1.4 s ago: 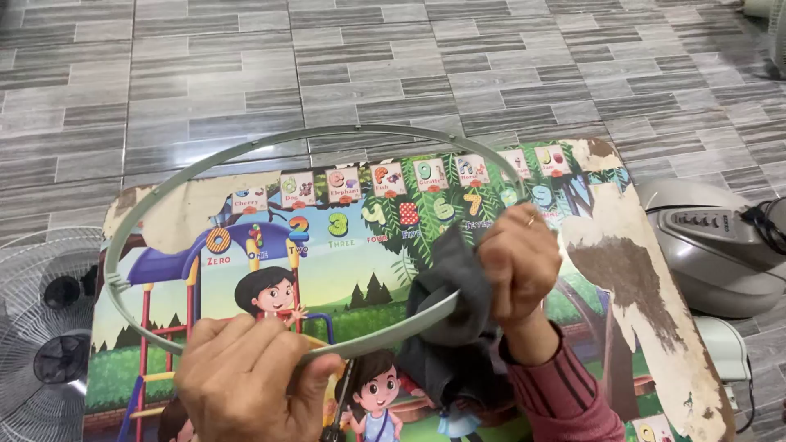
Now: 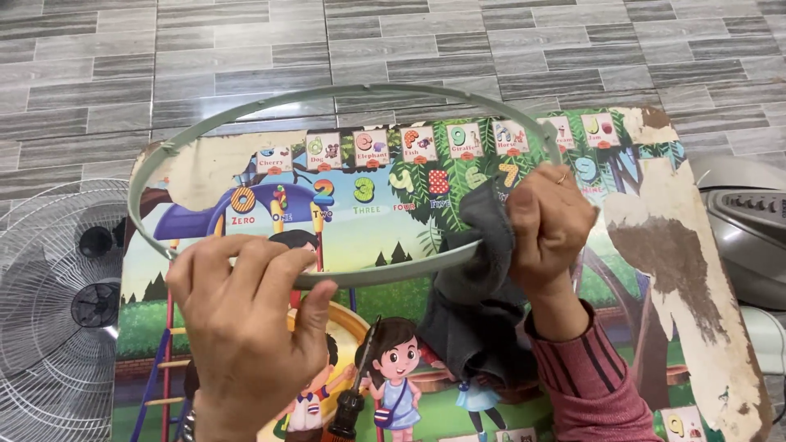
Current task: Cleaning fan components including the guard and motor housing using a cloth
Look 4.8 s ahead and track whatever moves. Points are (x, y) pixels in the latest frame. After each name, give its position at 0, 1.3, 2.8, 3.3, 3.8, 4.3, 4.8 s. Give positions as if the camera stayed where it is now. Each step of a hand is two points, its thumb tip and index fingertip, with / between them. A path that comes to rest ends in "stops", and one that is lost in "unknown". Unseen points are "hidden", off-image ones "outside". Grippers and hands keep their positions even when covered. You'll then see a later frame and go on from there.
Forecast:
pale green plastic fan guard ring: (344, 187) (342, 195) (309, 228) (336, 211) (365, 198) (318, 236) (306, 244)
dark gray cloth: (479, 285) (446, 308) (463, 299) (444, 285) (512, 220) (463, 278) (465, 320)
left hand: (334, 275)/(316, 258) (392, 299)/(366, 322) (341, 323)/(316, 363) (394, 289)/(370, 319) (384, 291)/(353, 334) (395, 312)/(365, 349) (374, 328)/(356, 368)
right hand: (520, 192)/(516, 228) (452, 256)/(456, 285) (487, 267)/(490, 274) (456, 246)/(462, 272) (532, 237)/(534, 231) (500, 230)/(489, 260) (481, 259)/(481, 277)

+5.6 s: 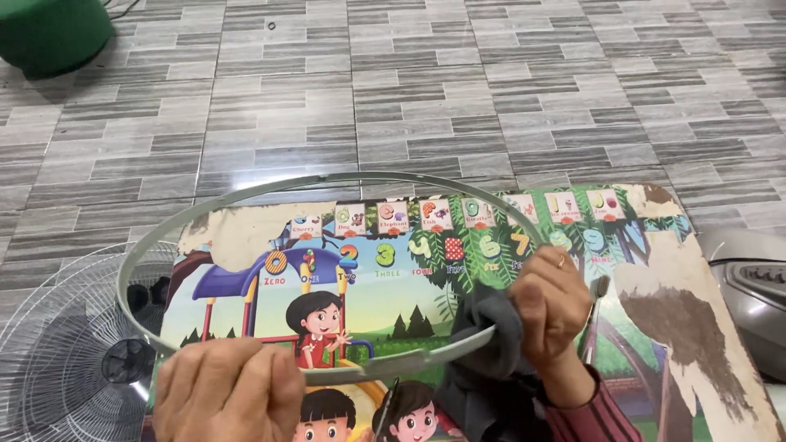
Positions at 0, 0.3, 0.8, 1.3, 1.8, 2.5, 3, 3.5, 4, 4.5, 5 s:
pale green plastic fan guard ring: (334, 277) (367, 280) (339, 288) (331, 298) (349, 285) (352, 298) (348, 298) (343, 309) (339, 296) (348, 295) (352, 284)
dark gray cloth: (486, 354) (462, 363) (449, 376) (479, 363) (499, 347) (467, 367) (495, 349) (506, 339) (492, 322) (484, 358) (481, 358)
left hand: (282, 351)/(276, 355) (403, 368)/(359, 380) (366, 361)/(338, 397) (339, 380)/(323, 401) (288, 352)/(282, 355) (431, 400)/(384, 421) unknown
right hand: (524, 285)/(513, 316) (471, 346)/(474, 366) (457, 334)/(470, 357) (504, 299)/(500, 330) (556, 276)/(538, 309) (488, 355)/(483, 372) (547, 294)/(533, 320) (566, 270)/(543, 299) (430, 362)/(445, 379) (505, 309)/(508, 334) (508, 310)/(510, 336)

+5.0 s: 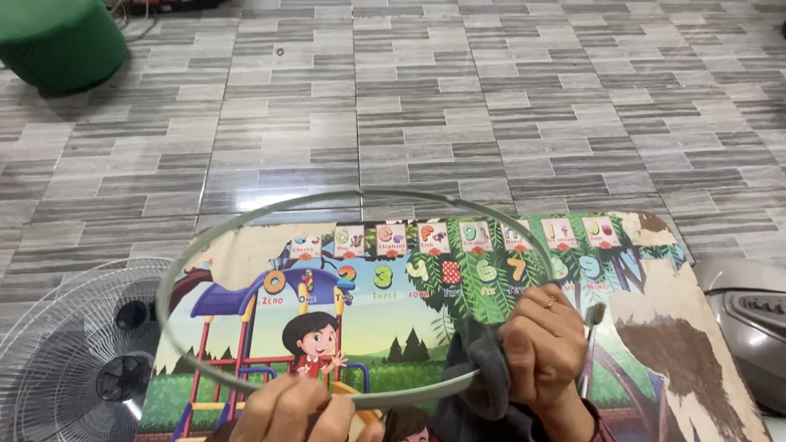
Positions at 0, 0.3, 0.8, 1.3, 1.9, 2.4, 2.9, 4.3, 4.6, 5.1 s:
pale green plastic fan guard ring: (354, 297) (378, 294) (348, 309) (345, 307) (335, 321) (382, 286) (368, 301) (410, 311) (404, 315) (371, 328)
dark gray cloth: (479, 374) (484, 376) (448, 372) (459, 385) (500, 353) (461, 372) (464, 377) (517, 371) (491, 387) (485, 382)
left hand: (376, 411)/(347, 400) (377, 381)/(346, 388) (399, 415)/(366, 430) (374, 408)/(340, 439) (287, 406)/(280, 437) (406, 393)/(372, 421) (382, 389)/(343, 434) (331, 407)/(326, 381) (417, 435)/outside (360, 439)/outside
right hand: (507, 326)/(508, 353) (517, 325)/(517, 357) (431, 385)/(452, 405) (474, 356)/(485, 378) (556, 281)/(539, 312) (485, 367)/(479, 383) (489, 365)/(490, 382) (594, 362)/(582, 356) (536, 386)/(528, 383) (533, 366)/(529, 372)

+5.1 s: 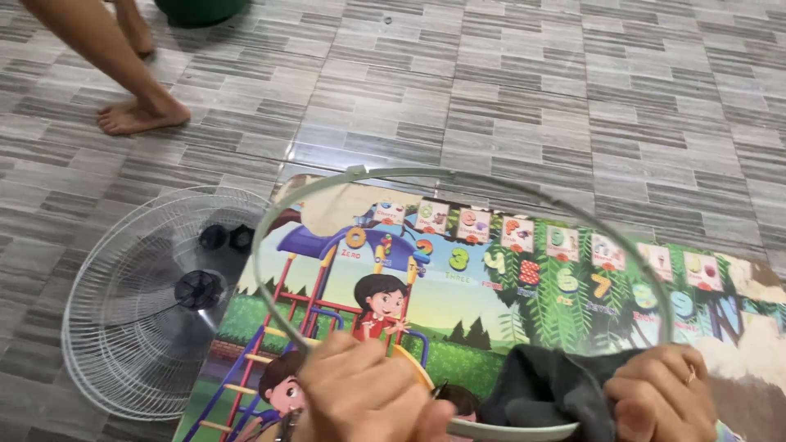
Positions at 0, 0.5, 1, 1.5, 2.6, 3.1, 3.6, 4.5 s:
pale green plastic fan guard ring: (462, 302) (478, 305) (462, 272) (441, 268) (436, 287) (460, 264) (443, 298) (464, 302)
dark gray cloth: (555, 393) (564, 401) (599, 403) (542, 368) (584, 389) (575, 387) (612, 392) (590, 393)
left hand: (461, 394)/(417, 404) (446, 386)/(412, 387) (510, 385)/(455, 402) (467, 382)/(434, 394) (313, 328)/(299, 380) (455, 385)/(410, 402) (267, 368)/(274, 347) (422, 408)/(386, 424)
right hand: (618, 392)/(607, 399) (618, 411)/(616, 408) (649, 397)/(656, 395) (533, 383)/(529, 390) (663, 342)/(639, 377) (617, 375)/(608, 391) (751, 376)/(706, 388) (685, 384)/(643, 399)

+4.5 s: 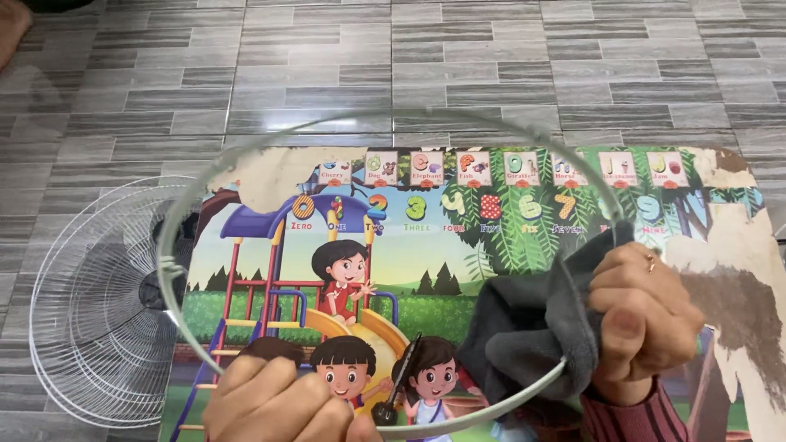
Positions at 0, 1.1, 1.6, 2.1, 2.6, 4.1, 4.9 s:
pale green plastic fan guard ring: (393, 273) (388, 260) (413, 263) (403, 261) (407, 270) (354, 251) (364, 250)
dark gray cloth: (536, 331) (490, 335) (543, 324) (497, 344) (540, 328) (492, 344) (487, 347)
left hand: (366, 393)/(334, 417) (460, 357)/(413, 402) (375, 374)/(338, 416) (456, 363)/(416, 394) (368, 370)/(345, 396) (422, 339)/(401, 366) (419, 319)/(384, 359)
right hand: (619, 305)/(589, 323) (523, 344)/(525, 357) (639, 284)/(618, 297) (531, 349)/(530, 364) (641, 282)/(616, 296) (502, 312)/(509, 324) (507, 311)/(518, 338)

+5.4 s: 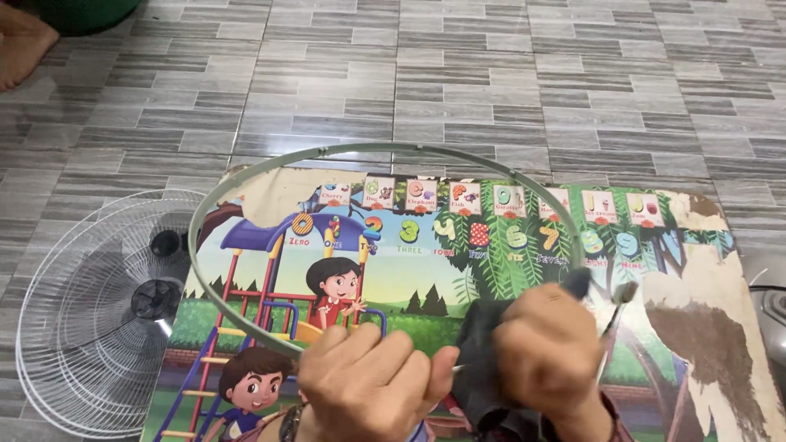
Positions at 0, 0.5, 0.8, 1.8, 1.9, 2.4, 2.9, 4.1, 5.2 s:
pale green plastic fan guard ring: (386, 260) (378, 267) (374, 253) (403, 256) (409, 261) (404, 268) (403, 274) (377, 265) (405, 259)
dark gray cloth: (484, 359) (504, 352) (516, 348) (497, 344) (499, 346) (499, 348) (499, 356) (534, 338) (498, 355)
left hand: (445, 337)/(403, 385) (398, 339)/(369, 387) (360, 308)/(335, 339) (431, 336)/(389, 374) (430, 339)/(391, 376) (433, 352)/(394, 385) (441, 360)/(399, 401) (273, 312)/(266, 350) (397, 324)/(363, 374)
right hand: (537, 321)/(533, 349) (562, 303)/(539, 333) (594, 262)/(568, 301) (537, 333)/(524, 345) (538, 338)/(527, 348) (543, 351)/(530, 360) (523, 358)/(522, 373) (624, 264)/(596, 307) (545, 306)/(543, 324)

